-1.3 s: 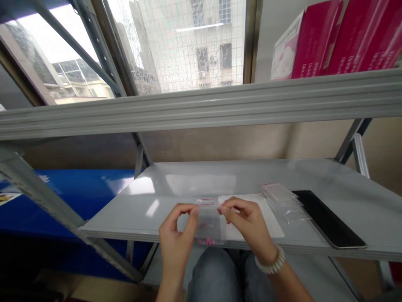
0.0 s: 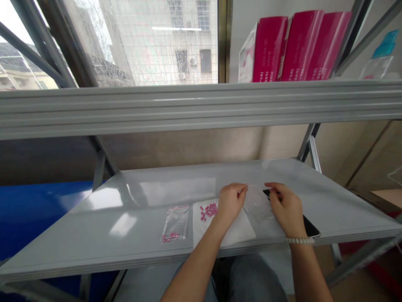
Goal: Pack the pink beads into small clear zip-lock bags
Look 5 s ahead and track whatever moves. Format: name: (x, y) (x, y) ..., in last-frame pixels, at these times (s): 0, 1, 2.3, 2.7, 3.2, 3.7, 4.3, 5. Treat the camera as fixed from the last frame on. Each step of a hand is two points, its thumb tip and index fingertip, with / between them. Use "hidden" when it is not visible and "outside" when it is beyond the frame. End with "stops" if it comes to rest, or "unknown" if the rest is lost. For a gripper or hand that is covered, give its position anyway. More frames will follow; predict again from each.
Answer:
small clear zip-lock bag: (258, 202) (206, 230) (214, 254) (214, 261) (216, 248) (214, 246) stops
left hand: (246, 190)/(250, 191) (195, 224)/(185, 207) (220, 258)/(209, 257) (227, 274)/(222, 231) (229, 248)/(218, 229) (223, 248)/(217, 232) stops
right hand: (272, 193)/(264, 188) (218, 230)/(222, 237) (222, 250)/(229, 263) (220, 251)/(231, 261) (228, 209)/(221, 205) (219, 218)/(218, 219) (223, 213)/(218, 212) (221, 213)/(220, 214)

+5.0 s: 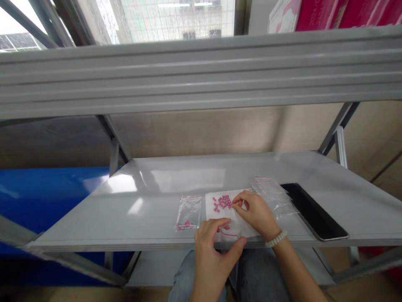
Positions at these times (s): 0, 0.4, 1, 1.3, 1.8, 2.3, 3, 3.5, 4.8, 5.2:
small clear zip-lock bag: (227, 237) (227, 238) (227, 238) (227, 238) (227, 238) (224, 243) (238, 246) (240, 254) (225, 246) (182, 220)
left hand: (236, 237)/(232, 224) (235, 238)/(232, 224) (236, 237)/(231, 224) (235, 237)/(232, 224) (235, 237)/(232, 224) (233, 237)/(229, 225) (227, 235)/(232, 241) (229, 238)/(237, 245) (210, 232)/(213, 236) (178, 198)/(181, 203)
right hand: (234, 204)/(233, 205) (235, 204)/(231, 206) (228, 214)/(229, 215) (229, 209)/(229, 212) (229, 207)/(229, 210) (229, 236)/(228, 241) (240, 236)/(241, 236) (239, 240)/(239, 247) (233, 230)/(235, 236) (196, 196)/(193, 201)

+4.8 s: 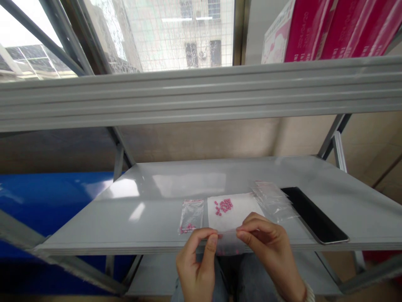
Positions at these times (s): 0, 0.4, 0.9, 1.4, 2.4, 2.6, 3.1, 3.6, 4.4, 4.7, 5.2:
small clear zip-lock bag: (229, 242) (190, 219) (193, 212) stops
small clear zip-lock bag: hidden hidden hidden (272, 197) (228, 206) (226, 208) (225, 209) (230, 224) (231, 227) (232, 227) (233, 229)
left hand: (213, 234)/(217, 239) (182, 201)/(184, 206) (191, 195)/(191, 189) (274, 194)/(270, 190) (224, 199)/(215, 188) (221, 203)/(212, 189) (203, 199)/(195, 191) (235, 216)/(226, 233) (234, 217)/(233, 235) (233, 217)/(231, 235) (229, 226)/(228, 243)
right hand: (235, 232)/(237, 238) (199, 200)/(196, 205) (238, 189)/(229, 187) (281, 197)/(272, 182) (236, 206)/(235, 213) (237, 206)/(235, 213) (237, 211)/(240, 221) (222, 229)/(229, 234) (233, 221)/(235, 232) (231, 223)/(233, 232) (233, 227)/(243, 246)

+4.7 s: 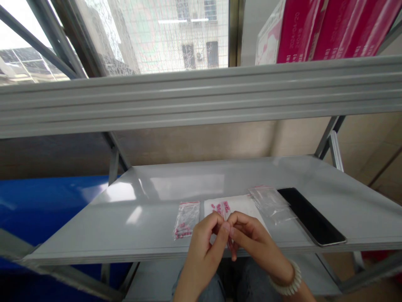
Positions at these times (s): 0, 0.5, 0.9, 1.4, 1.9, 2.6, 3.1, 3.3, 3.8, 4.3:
small clear zip-lock bag: (228, 232) (229, 235) (235, 234) (226, 237) (224, 249) (219, 247) stops
left hand: (229, 222)/(227, 240) (225, 231)/(224, 249) (226, 244)/(218, 247) (229, 243)/(226, 220) (232, 243)/(219, 231) (227, 241)/(216, 234) stops
right hand: (226, 229)/(229, 237) (229, 233)/(239, 252) (244, 233)/(251, 252) (236, 229)/(246, 247) (223, 213)/(219, 213) (220, 224)/(218, 225) (216, 218)/(211, 219) (214, 217)/(211, 221) (217, 217)/(212, 217) (219, 212)/(214, 218)

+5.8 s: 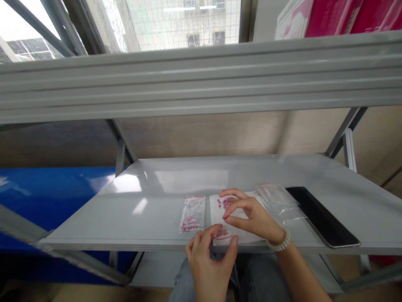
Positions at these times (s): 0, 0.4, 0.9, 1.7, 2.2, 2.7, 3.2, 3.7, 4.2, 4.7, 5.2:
small clear zip-lock bag: (224, 241) (222, 245) (237, 252) (241, 258) (239, 257) (238, 257) (219, 255) (186, 219) (193, 209) stops
left hand: (232, 235)/(221, 229) (228, 237)/(219, 230) (225, 244)/(227, 241) (229, 245)/(236, 250) (226, 245)/(231, 248) (223, 243)/(226, 248) (202, 242)/(205, 244) (181, 196)/(184, 199) (190, 191)/(189, 185) (276, 203)/(278, 195) (261, 186)/(266, 189)
right hand: (224, 219)/(222, 219) (223, 246)/(223, 242) (236, 234)/(241, 234) (236, 244)/(236, 248) (238, 243)/(240, 246) (237, 239)/(241, 243) (230, 236)/(231, 242) (201, 195)/(200, 200) (226, 191)/(219, 190) (287, 194)/(275, 189) (292, 186)/(287, 180)

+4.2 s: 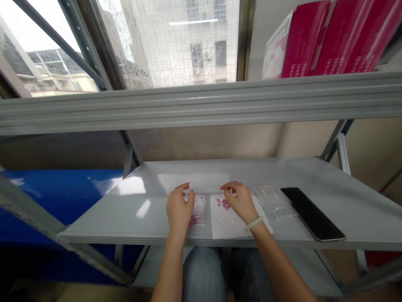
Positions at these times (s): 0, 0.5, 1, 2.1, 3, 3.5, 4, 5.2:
small clear zip-lock bag: hidden (274, 200) (273, 199) (227, 196) (230, 207) (228, 210) (226, 214) (230, 232)
left hand: (193, 191)/(193, 185) (272, 201)/(274, 194) (257, 186)/(261, 188) (225, 193)/(225, 197) (230, 208)/(227, 217) (227, 211)/(222, 210) (234, 223)/(230, 202) (235, 235)/(229, 222)
right hand: (226, 191)/(220, 190) (282, 194)/(271, 189) (285, 185)/(280, 180) (235, 200)/(239, 207) (231, 210)/(236, 216) (237, 212)/(240, 218) (237, 207)/(242, 215) (228, 207)/(227, 209)

